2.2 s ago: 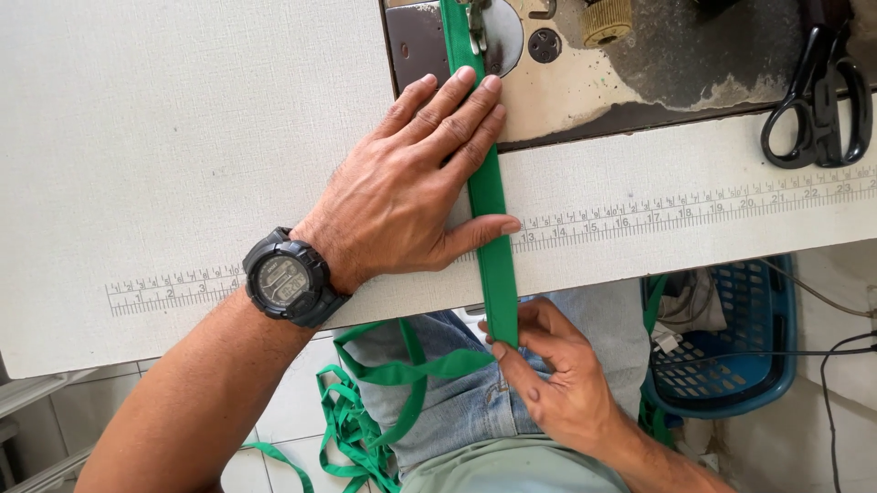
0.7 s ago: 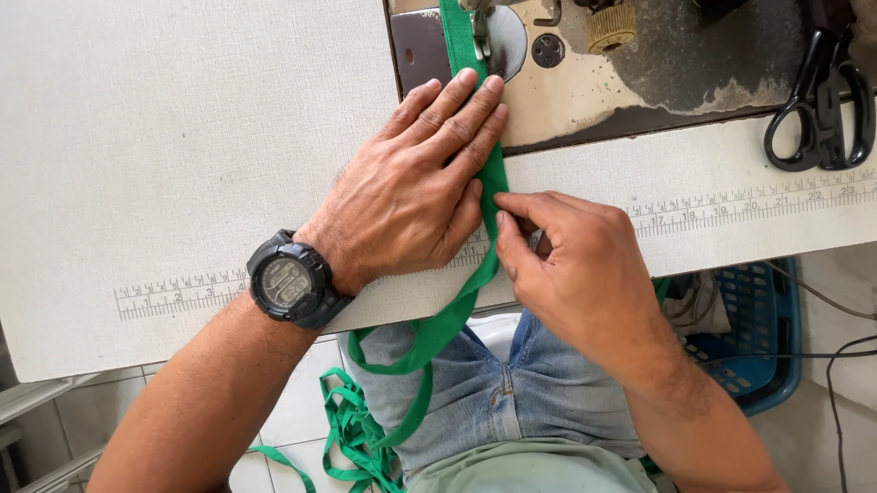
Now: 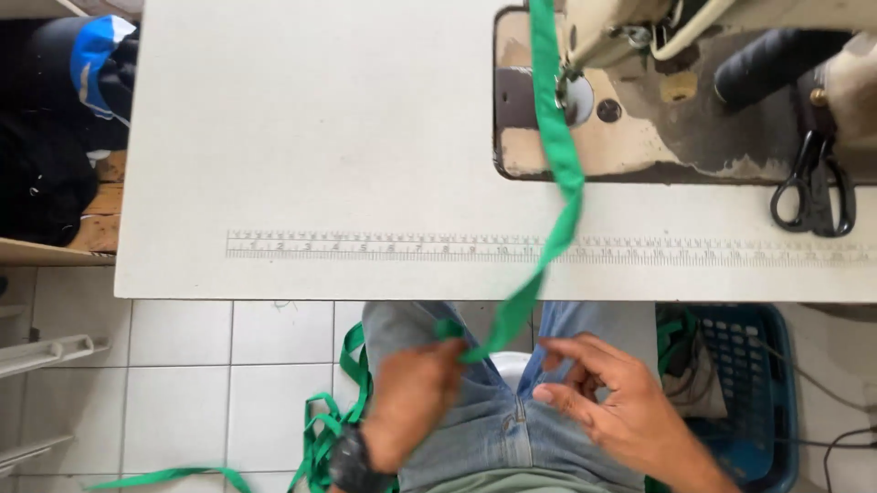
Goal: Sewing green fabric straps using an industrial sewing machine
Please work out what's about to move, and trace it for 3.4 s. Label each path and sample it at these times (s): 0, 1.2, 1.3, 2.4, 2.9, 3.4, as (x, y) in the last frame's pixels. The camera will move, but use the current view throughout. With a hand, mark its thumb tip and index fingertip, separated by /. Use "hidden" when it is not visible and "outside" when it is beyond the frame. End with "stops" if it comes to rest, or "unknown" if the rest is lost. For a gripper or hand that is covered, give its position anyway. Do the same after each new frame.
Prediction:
long green fabric strap: (559, 236) (570, 267) (563, 274) (575, 246) (569, 258) (561, 273)
left hand: (455, 369)/(467, 349) (493, 381)/(507, 355) (519, 411)/(511, 386) unknown
right hand: (541, 389)/(534, 346) (610, 425)/(588, 397) (554, 401)/(585, 348) (584, 412)/(585, 394) unknown

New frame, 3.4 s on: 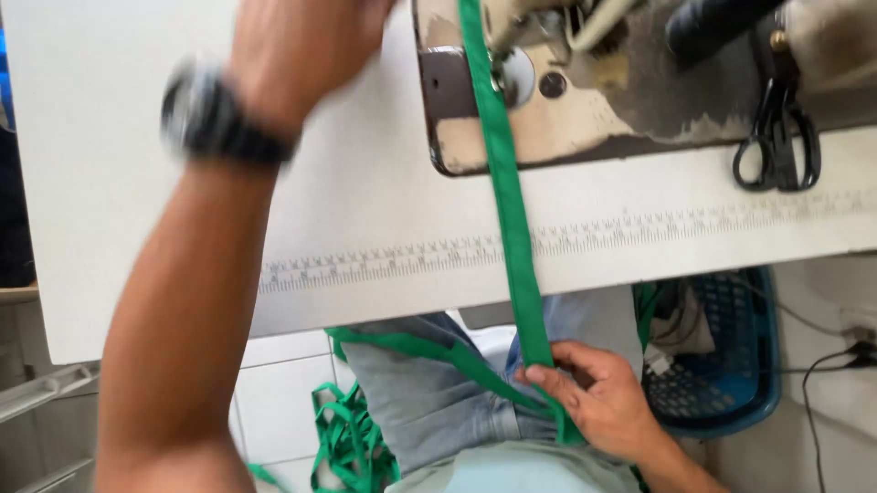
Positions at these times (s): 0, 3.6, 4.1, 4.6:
long green fabric strap: (518, 253) outside (514, 357) (617, 345)
left hand: (404, 38)/(378, 47) (243, 446)/(232, 467) (461, 458)/(396, 370) (324, 445)/(332, 487)
right hand: (530, 368)/(523, 365) outside unknown

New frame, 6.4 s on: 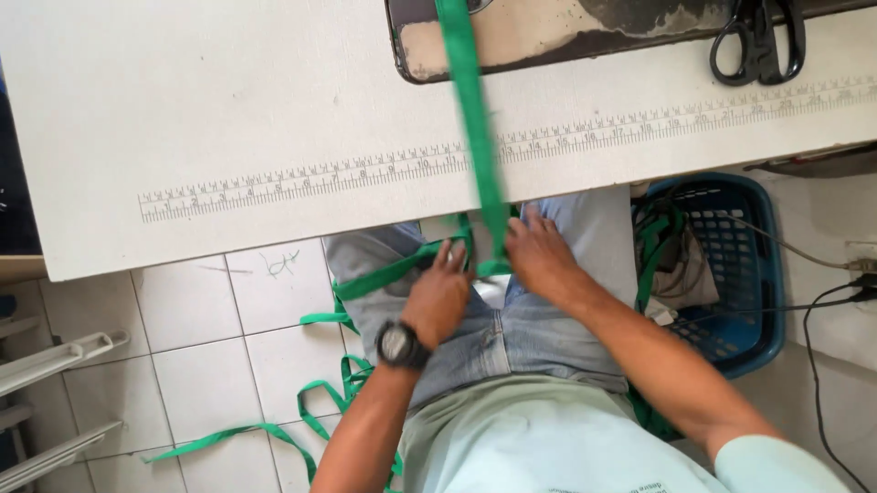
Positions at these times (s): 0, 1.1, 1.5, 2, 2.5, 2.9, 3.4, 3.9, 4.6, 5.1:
long green fabric strap: (486, 185) (488, 176) (488, 164) (482, 158) (480, 153) (477, 149) (473, 145) (474, 145) stops
left hand: (458, 288)/(475, 268) (484, 142)/(501, 57) (483, 156)/(501, 57) (483, 150)/(496, 50) (482, 149)/(493, 52) (482, 148)/(494, 52) (478, 151)/(492, 54) (477, 150)/(493, 54) (479, 154)/(493, 52) (484, 157)/(498, 51)
right hand: (516, 256)/(507, 242) (494, 320)/(476, 315) (501, 332)/(479, 332) (484, 322)/(469, 319) (480, 307)/(464, 298) (477, 289)/(461, 274) (468, 278)/(461, 265) (472, 277)/(457, 264) (476, 267)/(460, 256) (482, 264)/(467, 258)

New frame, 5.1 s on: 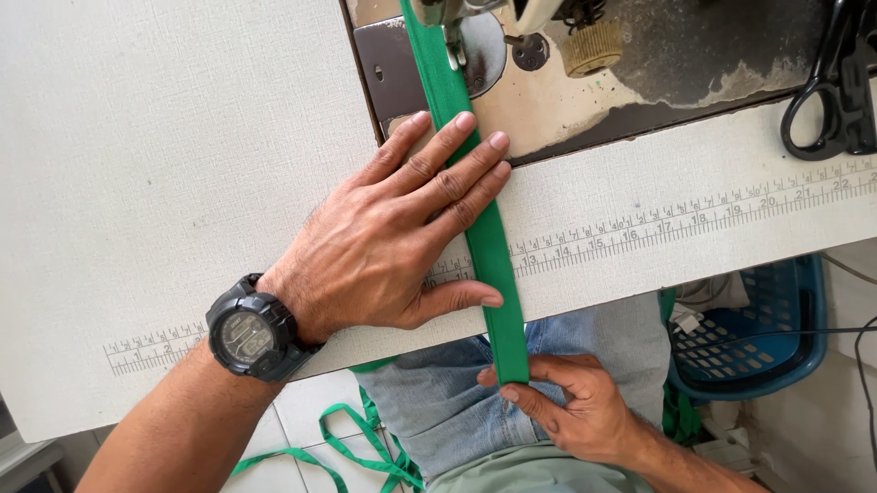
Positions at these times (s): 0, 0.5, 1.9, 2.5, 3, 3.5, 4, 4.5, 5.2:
long green fabric strap: (492, 257) (490, 256) (492, 262) (493, 258) (483, 256) (492, 243) (483, 223) (478, 247) (466, 253)
left hand: (503, 307)/(511, 170) (504, 309)/(512, 167) (497, 315)/(506, 170) (494, 317)/(502, 168) (494, 314)/(503, 171) (497, 317)/(505, 168) (496, 316)/(505, 169) (499, 312)/(506, 161) (486, 213)/(450, 108)
right hand: (506, 390)/(487, 377) (503, 392)/(482, 367) (512, 427)/(487, 402) (540, 389)/(551, 336) (509, 376)/(501, 312) (502, 388)/(542, 354) (515, 376)/(494, 356) (482, 379)/(475, 343) (473, 376)/(461, 362)

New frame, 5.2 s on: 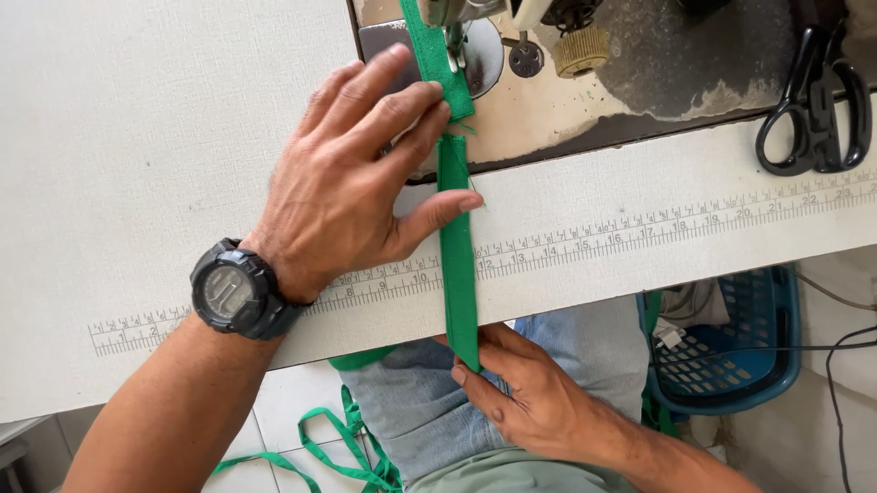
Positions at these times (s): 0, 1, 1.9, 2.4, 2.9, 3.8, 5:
long green fabric strap: (458, 246) (443, 254) (439, 251) (481, 265) (504, 248) (461, 230) (480, 222)
left hand: (479, 206)/(450, 104) (476, 192)/(445, 89) (458, 157)/(427, 35) (442, 138)/(418, 158) (461, 124)/(423, 64) (464, 97)/(428, 65) (469, 132)/(450, 91)
right hand: (458, 369)/(447, 355) (443, 387)/(427, 366) (426, 384)/(417, 356) (510, 395)/(535, 331) (533, 370)/(550, 336) (509, 383)/(480, 345) (522, 354)/(519, 351)

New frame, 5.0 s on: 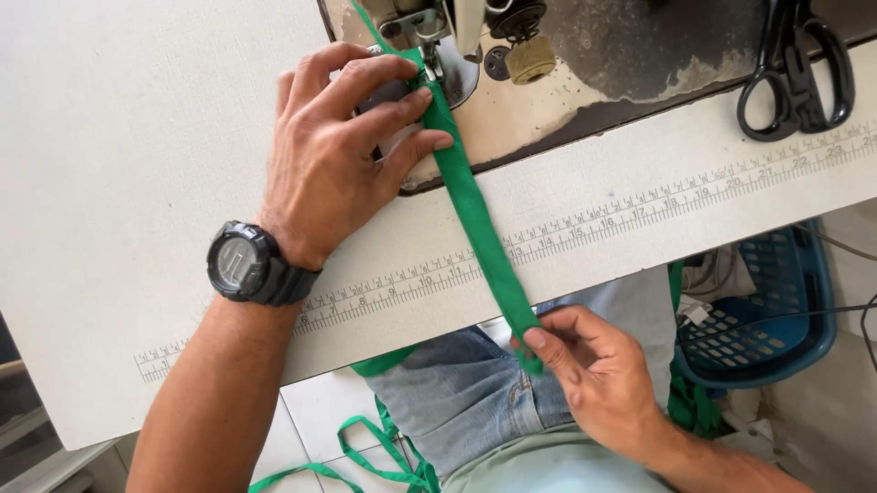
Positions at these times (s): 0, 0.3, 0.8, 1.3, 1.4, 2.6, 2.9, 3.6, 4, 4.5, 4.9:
long green fabric strap: (476, 219) (485, 216) (480, 216) (477, 224) (477, 227) (481, 237) (480, 230) (489, 274) (522, 291) (583, 281) (624, 349)
left hand: (452, 138)/(429, 103) (448, 125)/(432, 94) (458, 137)/(432, 99) (463, 143)/(428, 97) (460, 143)/(429, 96) (460, 133)/(428, 83) (460, 139)/(431, 86) unknown
right hand: (532, 341)/(530, 338) (542, 341)/(537, 343) (529, 347)/(541, 322) (528, 337)/(528, 324) (527, 337)/(531, 328) (522, 339)/(532, 317) (524, 348)/(527, 334) (515, 355)/(535, 331) (504, 321)/(500, 313) (576, 363)/(579, 326) (558, 346)/(565, 360)

